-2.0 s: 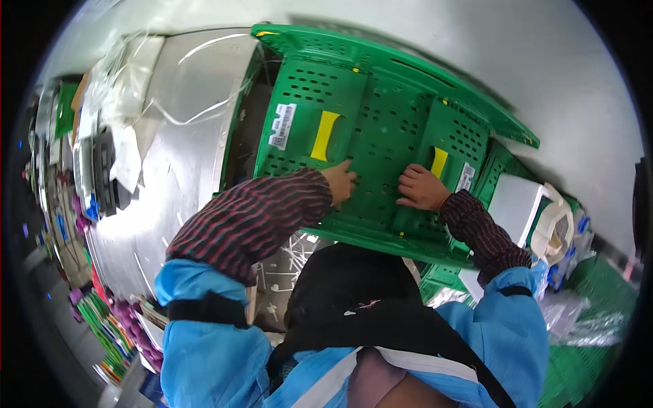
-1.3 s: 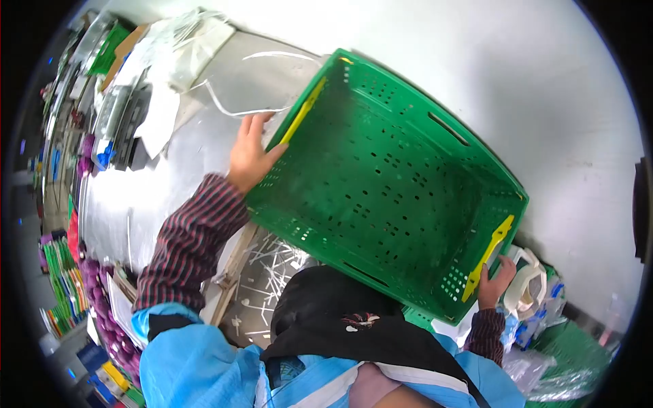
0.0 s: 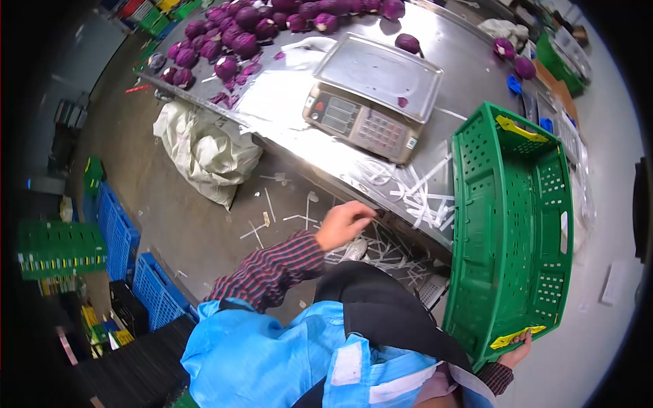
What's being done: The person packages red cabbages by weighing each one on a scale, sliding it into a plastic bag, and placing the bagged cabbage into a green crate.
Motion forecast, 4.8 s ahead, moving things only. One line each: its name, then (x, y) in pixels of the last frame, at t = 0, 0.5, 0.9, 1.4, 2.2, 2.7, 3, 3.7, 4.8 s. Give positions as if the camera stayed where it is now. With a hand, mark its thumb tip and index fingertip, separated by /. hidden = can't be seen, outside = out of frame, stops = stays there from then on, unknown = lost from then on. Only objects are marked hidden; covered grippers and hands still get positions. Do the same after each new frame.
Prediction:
green folding crate: (510, 235) (515, 227) (508, 196) stops
red cabbage: hidden hidden hidden hidden hidden (286, 28) (299, 27) (347, 25) (347, 25)
clear plastic bag: hidden hidden hidden (249, 95) (220, 78) (219, 64) (236, 60) (244, 82) (269, 128)
left hand: (368, 220)/(372, 214) (260, 161)/(261, 157) (278, 119)/(278, 113) (264, 79)/(265, 79) (206, 77)/(209, 81) (216, 55)/(216, 59) (237, 42)/(238, 48) (232, 67)/(246, 69) (287, 111)/(288, 112)
right hand: (529, 330)/(526, 335) (540, 328)/(545, 332) (379, 176)/(395, 162) (250, 105)/(246, 91) (226, 41)/(251, 31) (264, 21)/(287, 15) (340, 57)/(348, 37) (251, 99)/(257, 95) (408, 172)/(421, 169)

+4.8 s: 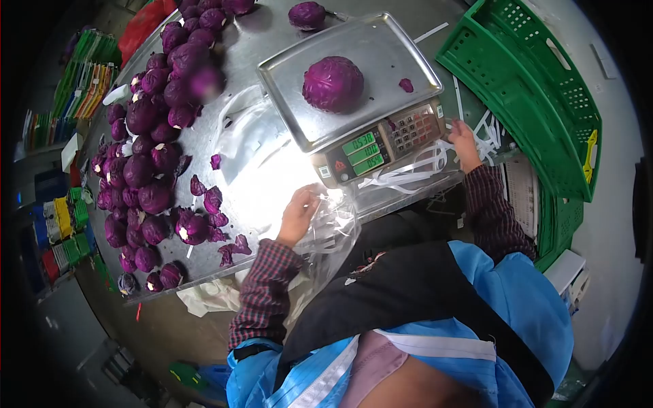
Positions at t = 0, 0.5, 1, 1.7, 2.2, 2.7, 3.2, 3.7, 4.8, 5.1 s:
digital weighing scale: (355, 100) (346, 86) (340, 79) stops
red cabbage: (333, 84) (333, 84) (333, 84) (333, 84) (333, 84) (307, 71) (233, 236) (236, 242) stops
clear plastic bag: (324, 233) (329, 205) (331, 217) (331, 247) (333, 212) (320, 88) (235, 233) (234, 269) (236, 271) (258, 225)
small purple cabbage leaf scrap: (406, 86) (406, 86) (371, 110) (399, 147) stops
thin white backing strip: hidden hidden hidden hidden hidden hidden hidden (254, 277) (469, 88) hidden
left hand: (316, 202)/(316, 201) (311, 174)/(310, 175) (297, 200)/(301, 201) (302, 235)/(304, 233) (303, 188)/(308, 190) (274, 73)/(273, 76) (189, 195)/(189, 194) (253, 275)/(246, 274) (260, 304)/(230, 301) (264, 264)/(229, 264)
right hand: (450, 133)/(451, 118) (427, 130)/(426, 122) (387, 75)/(384, 66) (378, 228)/(358, 213) (371, 162)/(365, 156) (331, 42)/(328, 47) (263, 192)/(263, 188) (261, 281)/(251, 274) (452, 125)/(451, 124) (274, 190)/(257, 169)

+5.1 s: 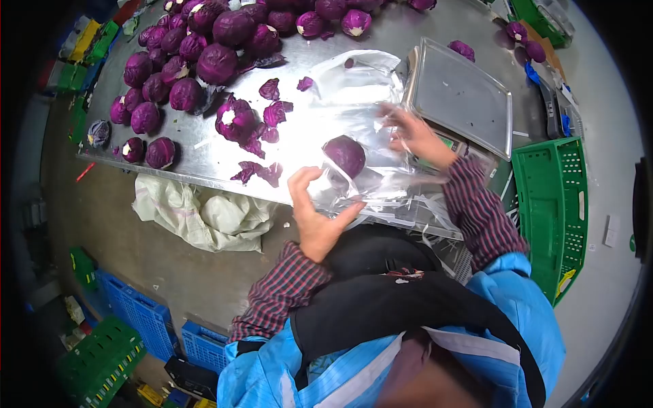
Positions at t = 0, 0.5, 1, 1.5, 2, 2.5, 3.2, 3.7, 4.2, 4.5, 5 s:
green folding crate: (551, 209) (551, 209) (551, 209) (551, 209) (551, 209) (560, 222) (572, 199) (572, 199) (553, 192) (560, 197) (560, 197)
red cabbage: (344, 157) (345, 152) (356, 158) (385, 126) (476, 105) (486, 106) (482, 111) (585, 165) (559, 155) stops
clear plastic bag: (362, 163) (347, 158) (360, 161) (383, 137) (475, 106) (488, 109) (503, 117) (584, 163) (555, 159) stops
left hand: (353, 201)/(317, 175) (287, 165)/(295, 171) (365, 176)/(358, 139) (349, 98)/(383, 110) (473, 77)/(459, 84) (458, 99)/(448, 87) (498, 129)/(479, 95) (538, 171)/(538, 163) (355, 167)/(351, 153) (347, 159)/(344, 152) (343, 147)/(338, 141)
right hand: (395, 147)/(388, 121) (401, 130)/(399, 136) (379, 151)/(391, 132) (426, 117)/(419, 103) (497, 99)/(493, 102) (550, 147)/(556, 144) (498, 102)/(481, 91) (587, 173)/(579, 162) (563, 142)/(570, 138) (476, 20)/(480, 15) outside

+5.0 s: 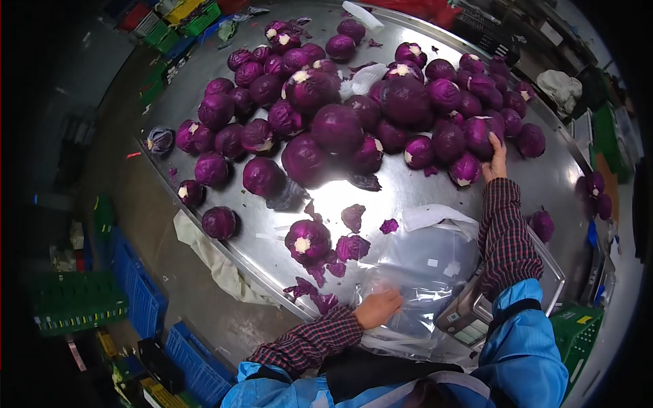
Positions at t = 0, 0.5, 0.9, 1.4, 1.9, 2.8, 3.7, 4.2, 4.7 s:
red cabbage: (482, 135) (546, 252) (530, 289) (530, 289) (530, 289) (429, 353) (397, 389) stops
clear plastic bag: (413, 301) (420, 309) (416, 339) (432, 379) (514, 300) (422, 365) (405, 390) (402, 392) (403, 380)
thin white backing strip: hidden hidden hidden (491, 374) (478, 376) (453, 379) (381, 399) (372, 396) hidden
left hand: (398, 310)/(397, 303) (401, 297)/(399, 292) (428, 310)/(431, 318) (439, 389)/(443, 382) (528, 276)/(520, 273) (427, 363)/(438, 357) (389, 388)/(390, 390) (386, 389)/(381, 386) (382, 394)/(373, 390)
right hand: (490, 134)/(495, 131) (538, 273)/(564, 232) (461, 368)/(485, 343) (474, 388)/(466, 382) (549, 297)/(546, 296) (461, 384)/(459, 378) outside/(394, 403) (385, 407)/(387, 407) unknown

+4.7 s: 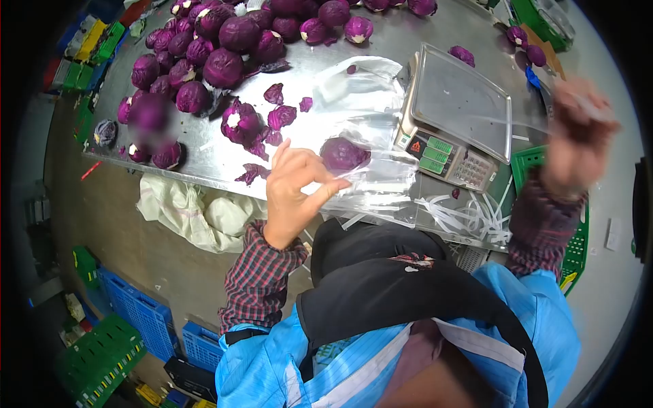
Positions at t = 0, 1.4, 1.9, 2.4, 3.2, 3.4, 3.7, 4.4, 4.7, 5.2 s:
red cabbage: (344, 155) (343, 145) (343, 139) (359, 139) (476, 99) (474, 106) (470, 105) (484, 106) (571, 158) (551, 161)
clear plastic bag: (362, 171) (345, 146) (342, 139) (362, 145) (467, 99) (468, 106) (473, 105) (479, 105) (565, 151) (548, 161)
left hand: (342, 186)/(327, 182) (287, 152)/(283, 170) (291, 137)/(279, 154) (355, 164)/(353, 122) (452, 54)/(450, 78) (474, 61)/(451, 72) (458, 58)/(433, 64) (483, 87)/(478, 96) (576, 144)/(566, 135) (439, 166)/(433, 166)
right hand: (601, 126)/(595, 116) (386, 97)/(379, 110) (395, 99)/(385, 111) (386, 130)/(394, 116) (502, 98)/(487, 97) (496, 98)/(488, 103) (525, 120)/(519, 119) (492, 113)/(487, 86) (588, 164)/(575, 154) (540, 172)/(545, 161)

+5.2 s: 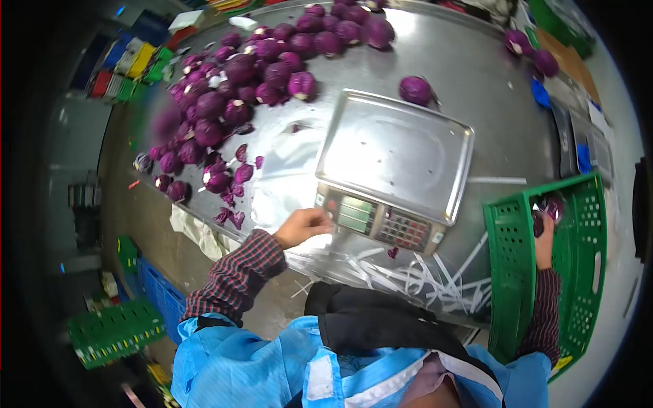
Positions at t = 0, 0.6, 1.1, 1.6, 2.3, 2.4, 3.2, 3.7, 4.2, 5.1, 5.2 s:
red cabbage: (377, 33) (377, 33) (376, 30) (380, 39) (389, 126) (389, 126) (389, 126) (389, 126) (300, 170) (210, 225) (210, 225)
clear plastic bag: hidden (288, 201) (289, 191) (290, 197) (283, 225) (264, 224) (267, 245) (378, 125) (290, 175) (220, 246) (220, 249)
left hand: (330, 229)/(327, 228) (277, 217)/(277, 213) (269, 202)/(267, 200) (272, 205)/(273, 202) (255, 200)/(251, 199) (250, 199)/(246, 199) (249, 241)/(250, 237) (369, 98)/(367, 100) (298, 141)/(301, 144) (229, 249)/(221, 245) (229, 253)/(219, 248)
right hand: (529, 228)/(540, 212) (358, 104)/(365, 87) (361, 32)/(393, 16) (373, 29)/(389, 25) (263, 188)/(267, 147) (235, 256)/(228, 210) (302, 239)/(297, 226) (431, 106)/(434, 109) (307, 187)/(299, 175) (211, 256)/(217, 244) (209, 262)/(214, 250)

